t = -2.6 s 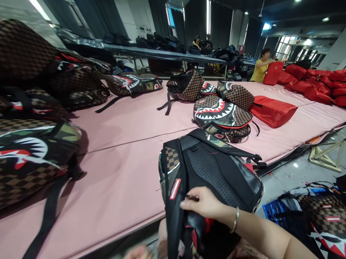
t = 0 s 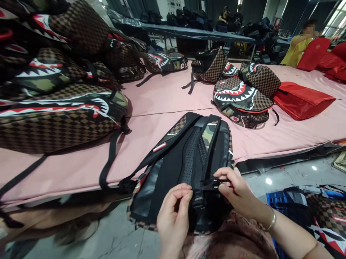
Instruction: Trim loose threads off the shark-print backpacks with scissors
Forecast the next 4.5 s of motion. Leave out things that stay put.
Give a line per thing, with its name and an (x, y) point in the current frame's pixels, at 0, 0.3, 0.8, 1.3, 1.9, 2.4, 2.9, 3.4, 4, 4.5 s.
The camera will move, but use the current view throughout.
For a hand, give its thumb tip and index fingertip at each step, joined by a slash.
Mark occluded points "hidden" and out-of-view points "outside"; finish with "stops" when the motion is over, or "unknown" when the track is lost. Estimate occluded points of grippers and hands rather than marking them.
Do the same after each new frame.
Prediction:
small black thread scissors: (214, 183) (208, 186) (220, 172) (203, 159) (213, 172) (210, 176) (215, 168) (220, 174) (225, 187) (230, 180)
left hand: (187, 193)/(189, 196) (185, 194)/(188, 198) (175, 194)/(187, 202) (203, 182)/(198, 174) (201, 187)/(202, 180) (202, 187)/(202, 180) (202, 188)/(203, 180) (204, 188)/(201, 181) (208, 176)/(205, 181) (212, 179)/(211, 177)
right hand: (216, 189)/(213, 181) (212, 191)/(214, 185) (208, 178)/(213, 177) (202, 161)/(206, 160) (220, 172)/(216, 169) (217, 175)/(213, 172) (217, 170)/(215, 167) (210, 173)/(212, 177) (212, 191)/(213, 191) (220, 169)/(222, 177)

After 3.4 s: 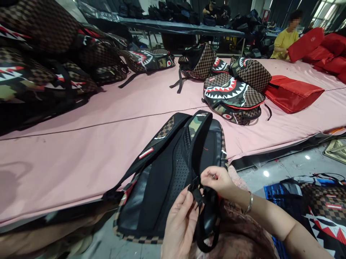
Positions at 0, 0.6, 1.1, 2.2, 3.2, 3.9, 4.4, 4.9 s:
small black thread scissors: (212, 178) (218, 191) (222, 183) (208, 167) (207, 179) (208, 181) (219, 184) (231, 181)
left hand: (195, 194)/(192, 186) (197, 183)/(196, 187) (202, 185)/(202, 182) (201, 195)/(201, 184) (200, 189)/(201, 181) (199, 189)/(200, 181) (195, 180)/(193, 174) (214, 184)/(216, 181)
right hand: (201, 177)/(204, 182) (204, 197)/(205, 196) (210, 173)/(213, 180) (194, 173)/(204, 177) (209, 184)/(210, 176) (214, 179)/(212, 178) (208, 189)/(209, 187) (219, 180)/(221, 182)

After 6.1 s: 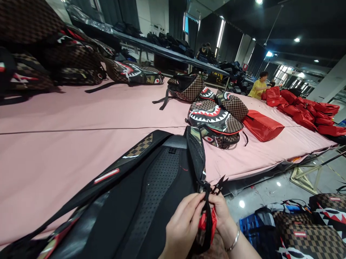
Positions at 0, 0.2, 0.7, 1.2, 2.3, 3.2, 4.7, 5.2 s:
checkered shark-print backpack: (141, 201) (141, 204) (141, 200) (143, 196) (142, 200) (148, 197) stops
small black thread scissors: (219, 186) (222, 195) (224, 200) (222, 211) (226, 186) (231, 191) (222, 193) (224, 188)
left hand: (199, 206)/(206, 195) (204, 204)/(211, 194) (212, 192)/(220, 185) (205, 196)/(210, 200) (213, 195)/(203, 186) (215, 197)/(206, 186) (216, 197)/(207, 186) (212, 198)/(205, 188)
right hand: (205, 195)/(208, 193) (210, 193)/(208, 196) (213, 197)/(213, 195) (212, 201)/(212, 212) (230, 194)/(229, 190) (233, 193)/(231, 192) (226, 195)/(225, 191) (227, 189)/(227, 188)

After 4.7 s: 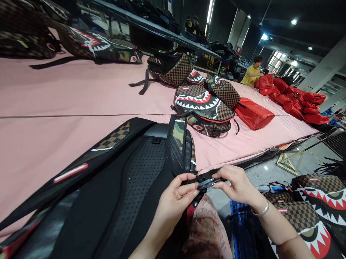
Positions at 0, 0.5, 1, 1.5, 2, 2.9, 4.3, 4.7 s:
checkered shark-print backpack: (119, 194) (119, 194) (121, 195) (121, 198) (122, 199) (132, 198) (135, 203) (120, 213)
small black thread scissors: (209, 183) (211, 179) (204, 177) (203, 187) (198, 184) (200, 184) (179, 219) (178, 216)
left hand: (201, 189)/(193, 178) (198, 190)/(190, 180) (190, 191)/(186, 178) (187, 187)/(183, 181) (182, 189)/(182, 182) (186, 189)/(181, 183) unknown
right hand: (213, 186)/(213, 182) (214, 180)/(214, 179) (207, 181)/(206, 177) (208, 191)/(207, 183) (205, 185)/(203, 182) (204, 188)/(201, 184) (165, 241)/(176, 238) (182, 219)/(177, 212)

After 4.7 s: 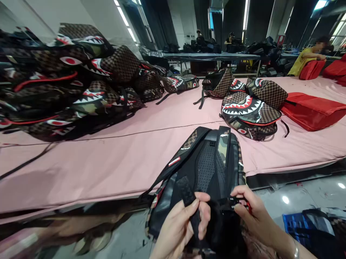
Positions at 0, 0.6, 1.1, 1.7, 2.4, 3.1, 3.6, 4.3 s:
checkered shark-print backpack: (199, 187) (197, 185) (197, 183) (202, 184) (201, 184) (207, 185) (194, 172) (198, 158)
small black thread scissors: (232, 202) (213, 203) (227, 183) (221, 172) (220, 189) (247, 173) (236, 178) (237, 158)
left hand: (202, 200)/(207, 198) (215, 212)/(213, 218) (217, 212)/(213, 225) (216, 198)/(210, 195) (217, 200)/(211, 195) (188, 183)/(197, 198) (221, 155)/(224, 154) (227, 143)/(227, 145)
right hand: (236, 206)/(232, 199) (220, 205)/(220, 203) (227, 193)/(221, 181) (223, 177)/(223, 172) (227, 191)/(225, 188) (241, 171)/(243, 166) (232, 177)/(230, 172) (238, 159)/(237, 158)

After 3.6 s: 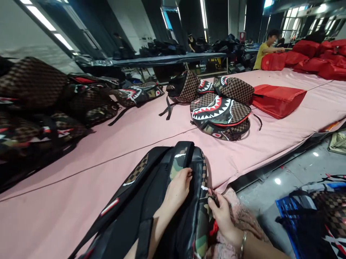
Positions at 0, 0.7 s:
checkered shark-print backpack: (157, 212) (161, 190)
small black thread scissors: (214, 197) (213, 171)
left hand: (192, 176)/(196, 172) (199, 156)/(200, 159)
right hand: (208, 199)/(207, 191) (214, 173)/(213, 171)

